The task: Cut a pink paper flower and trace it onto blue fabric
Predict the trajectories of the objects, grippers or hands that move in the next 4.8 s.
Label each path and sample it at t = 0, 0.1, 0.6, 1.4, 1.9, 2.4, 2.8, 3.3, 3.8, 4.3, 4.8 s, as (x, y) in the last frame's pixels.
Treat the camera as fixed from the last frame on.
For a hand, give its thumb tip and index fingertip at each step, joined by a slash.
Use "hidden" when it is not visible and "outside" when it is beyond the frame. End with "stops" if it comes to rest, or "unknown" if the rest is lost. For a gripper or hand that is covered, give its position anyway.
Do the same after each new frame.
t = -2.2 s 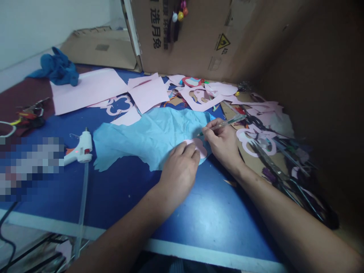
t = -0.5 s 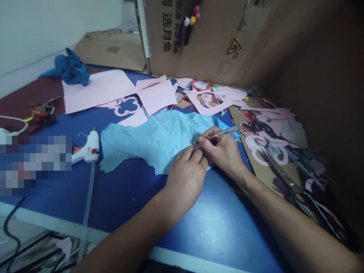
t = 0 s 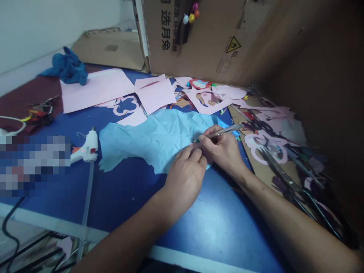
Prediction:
clear pen with green tip: (218, 133) (219, 133) (223, 133) (223, 133) (225, 132) (230, 130) stops
right hand: (200, 137)/(203, 140) (201, 137)/(203, 140) (204, 136)/(207, 140) (205, 136)/(208, 141) (206, 136)/(208, 140) (212, 133)/(214, 136) (210, 134)/(212, 137) (213, 134)/(215, 137) stops

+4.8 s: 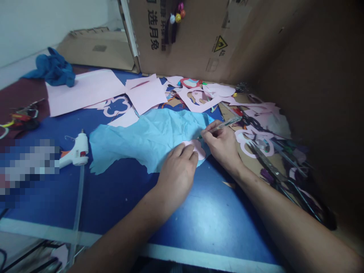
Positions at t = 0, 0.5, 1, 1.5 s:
clear pen with green tip: (220, 127) (223, 126) (234, 117) (241, 148)
right hand: (203, 132)/(205, 135) (207, 132)/(208, 135) (210, 128)/(212, 131) (224, 146)/(219, 145)

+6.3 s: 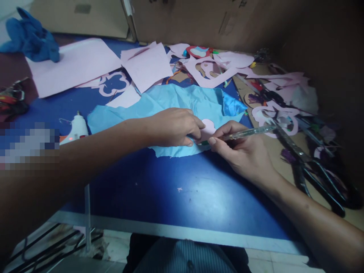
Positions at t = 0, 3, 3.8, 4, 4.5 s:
clear pen with green tip: (237, 136) (251, 132) stops
right hand: (209, 139)/(215, 143) (221, 134)/(227, 140) stops

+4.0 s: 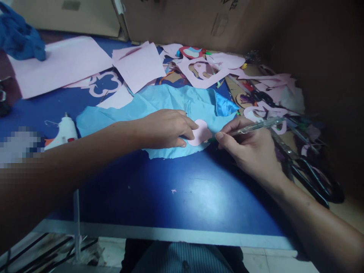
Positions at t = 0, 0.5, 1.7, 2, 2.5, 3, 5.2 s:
clear pen with green tip: (245, 130) (243, 131) (250, 128) (243, 131) (244, 131) (249, 129) (237, 134)
right hand: (216, 133)/(222, 138) (214, 134)/(221, 139) (219, 130)/(226, 136) (211, 136)/(219, 140) (214, 135)/(221, 139) (218, 131)/(225, 138) (207, 139)/(216, 142)

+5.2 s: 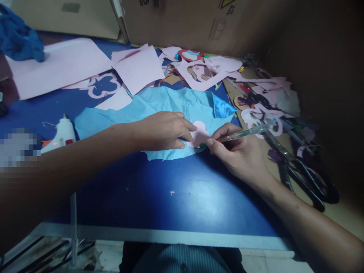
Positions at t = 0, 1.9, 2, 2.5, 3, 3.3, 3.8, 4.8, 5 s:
clear pen with green tip: (234, 136) (214, 141) (214, 140) (211, 138) (213, 137) (216, 137) (219, 142) (202, 104) (203, 106)
right hand: (205, 141)/(214, 145) (208, 141)/(198, 138) (210, 141)/(198, 139) (213, 141)/(201, 141) (213, 141)/(203, 140) (210, 143)/(204, 143) (209, 143)/(206, 145) (182, 117)/(197, 129) (185, 119)/(199, 133)

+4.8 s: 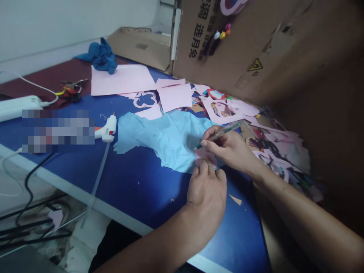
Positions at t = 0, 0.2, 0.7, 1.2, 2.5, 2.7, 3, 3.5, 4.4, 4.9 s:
clear pen with green tip: (219, 135) (219, 136) (221, 142) (218, 143) (217, 141) (217, 142) (218, 140) stops
left hand: (218, 182)/(215, 176) (217, 183)/(214, 176) (216, 179)/(215, 164) (217, 180)/(210, 171) stops
right hand: (201, 140)/(210, 153) (202, 142)/(211, 156) (203, 146)/(204, 154) (202, 148)/(203, 156) (200, 146)/(207, 157) (200, 147)/(205, 157) (201, 145)/(208, 158) (200, 144)/(206, 155) (200, 145)/(204, 155) (201, 143)/(208, 153)

